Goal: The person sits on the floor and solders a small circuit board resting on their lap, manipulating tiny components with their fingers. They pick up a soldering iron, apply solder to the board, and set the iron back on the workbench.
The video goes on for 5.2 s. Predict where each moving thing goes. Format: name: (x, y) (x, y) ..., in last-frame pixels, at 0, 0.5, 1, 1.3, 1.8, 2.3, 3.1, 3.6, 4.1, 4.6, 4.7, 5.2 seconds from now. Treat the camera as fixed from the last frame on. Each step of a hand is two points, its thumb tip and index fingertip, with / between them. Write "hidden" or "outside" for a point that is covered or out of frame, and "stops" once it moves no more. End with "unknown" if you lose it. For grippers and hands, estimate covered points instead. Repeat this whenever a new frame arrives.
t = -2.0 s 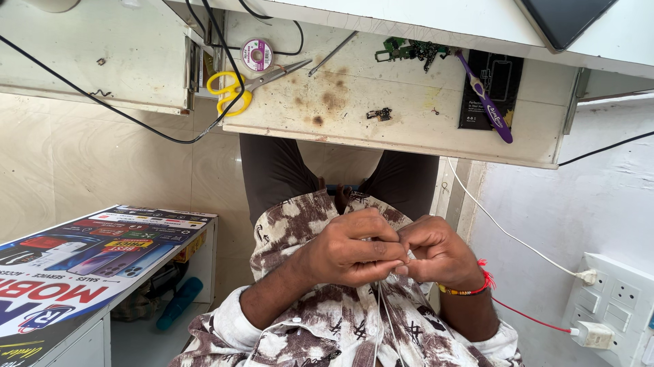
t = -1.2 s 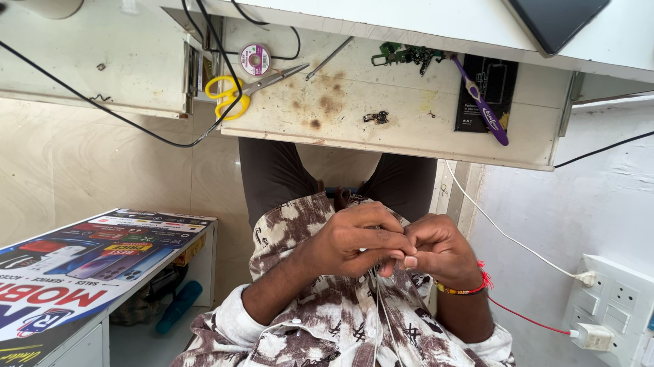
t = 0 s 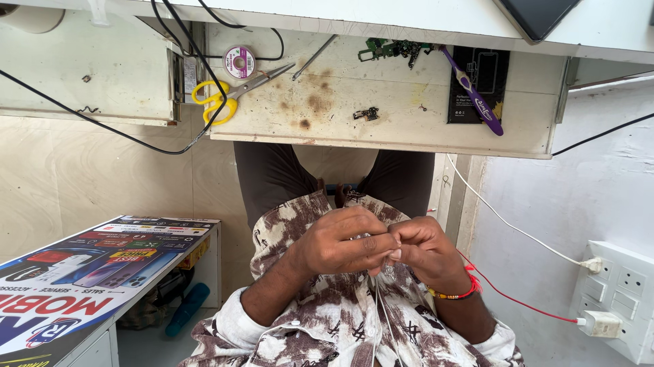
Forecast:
left hand: (393, 259)/(399, 242) (383, 239)/(391, 227) (388, 242)/(395, 232) (387, 238)/(393, 229) (391, 241)/(396, 230) (390, 240)/(397, 232) (392, 239)/(395, 233) (392, 246)/(399, 239) (397, 252)/(397, 239) (398, 253)/(396, 237) (398, 252)/(398, 237) (397, 259)/(402, 236)
right hand: (394, 249)/(391, 259) (398, 234)/(389, 254) (397, 237)/(379, 251) (397, 235)/(400, 259) (399, 236)/(391, 257) (399, 238)/(390, 255) (396, 240)/(397, 262) (405, 237)/(398, 254) (418, 238)/(405, 256) (422, 241)/(430, 262) (420, 242)/(415, 260) (410, 239)/(395, 260)

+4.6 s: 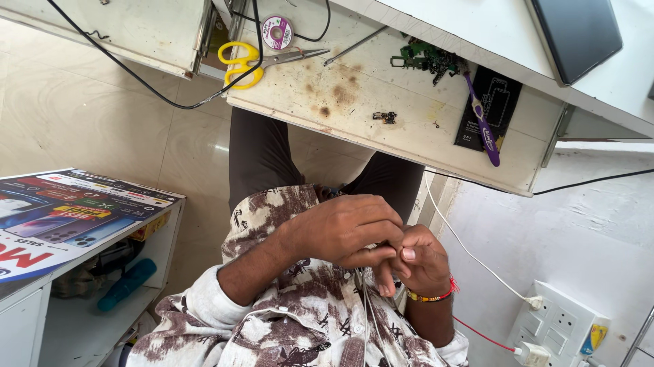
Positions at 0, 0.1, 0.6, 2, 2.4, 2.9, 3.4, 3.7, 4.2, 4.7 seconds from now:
left hand: (391, 256)/(394, 241) (391, 255)/(396, 241) (387, 263)/(398, 241) (377, 232)/(383, 225) (380, 241)/(389, 237) (395, 242)/(405, 237) (397, 240)/(402, 237) (384, 216)/(389, 216) (334, 223)/(344, 222) (333, 208)/(353, 201)
right hand: (411, 251)/(412, 272) (408, 251)/(398, 268) (398, 247)/(378, 265) (396, 246)/(394, 265) (384, 245)/(381, 261) (398, 247)/(395, 262) (389, 246)/(384, 252) (400, 239)/(395, 244) outside/(389, 358) (378, 322)/(362, 329)

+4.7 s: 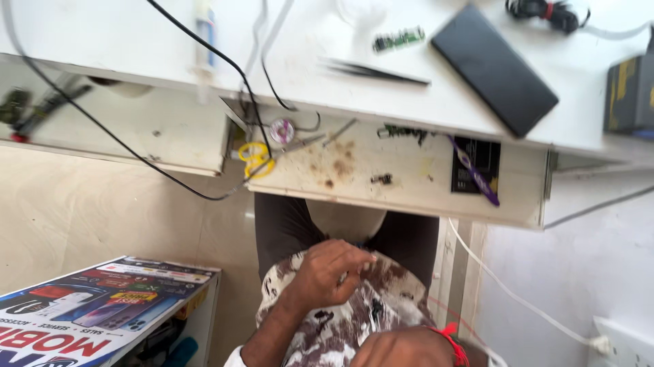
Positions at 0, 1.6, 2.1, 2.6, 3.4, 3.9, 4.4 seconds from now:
right hand: outside (413, 275)/(399, 274) (408, 268)/(395, 266) (409, 270)/(398, 268) (387, 278)/(380, 276) (379, 269)/(371, 266) (364, 226)/(355, 222)

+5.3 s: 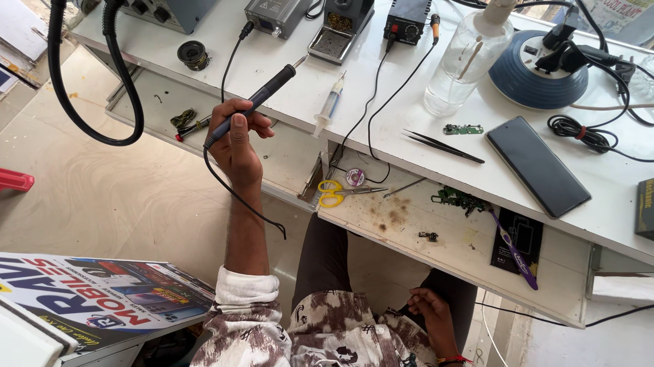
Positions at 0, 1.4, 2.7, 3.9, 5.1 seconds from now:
dark blue soldering iron: (255, 100) (279, 107) (448, 303) (482, 279) (472, 257)
left hand: (235, 111)/(247, 101) (220, 93)/(242, 105) (431, 354)/(456, 358) (432, 175)/(428, 171) (412, 225)/(413, 201)
right hand: (408, 280)/(398, 275) (407, 278)/(398, 274) (426, 314)/(446, 304) (479, 270)/(485, 267) (462, 248)/(473, 240)

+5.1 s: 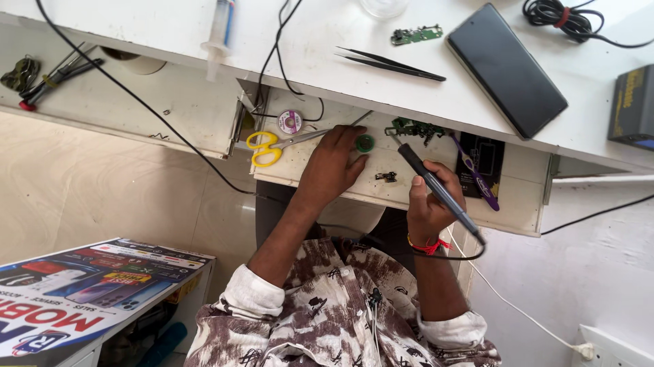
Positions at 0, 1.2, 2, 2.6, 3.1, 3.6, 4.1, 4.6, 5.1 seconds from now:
dark blue soldering iron: (431, 183) (424, 169) (456, 164) (460, 172) (465, 220) (451, 239) (420, 235) (431, 239) (441, 238)
left hand: (365, 158)/(363, 130) (363, 159)/(358, 137) (362, 159)/(356, 138) (360, 156)/(355, 135) (356, 157)/(356, 147) (368, 190)/(364, 175) (370, 189)/(366, 181) (366, 187)/(363, 183) (286, 127)/(297, 99)
right hand: (421, 175)/(431, 165) (399, 161)/(405, 154) (465, 156)/(454, 154) (472, 167)/(461, 159) (474, 214)/(472, 206) (440, 229)/(455, 222) (410, 223)/(424, 218) (421, 227)/(433, 220) (430, 227)/(440, 219)

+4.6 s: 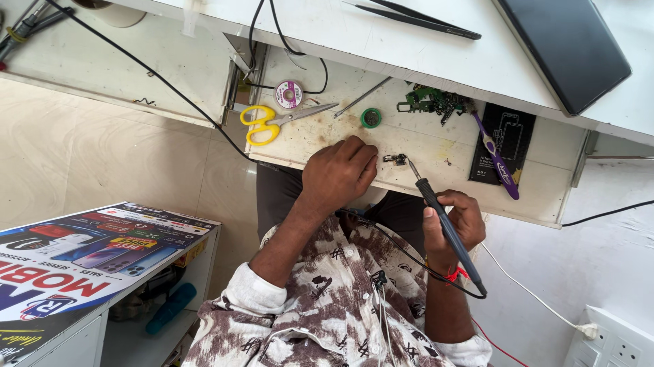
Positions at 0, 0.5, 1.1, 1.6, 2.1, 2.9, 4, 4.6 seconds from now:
dark blue soldering iron: (441, 219) (453, 218) (449, 215) (464, 222) (452, 217) (436, 220) stops
green and white solder spool: hidden hidden (296, 58) (335, 137) (344, 127) stops
left hand: (374, 161)/(371, 156) (287, 90)/(298, 58) (309, 65)/(279, 28) (351, 148)/(322, 117) (366, 142)/(324, 105) (383, 171)/(379, 156) (382, 169)/(379, 156) (365, 172)/(374, 158)
right hand: (432, 205)/(445, 199) (442, 206)/(454, 197) (439, 202)/(450, 194) (457, 214)/(458, 203) (440, 202)/(451, 196) (421, 205)/(434, 197) (419, 204)/(433, 198) (425, 202)/(437, 197)

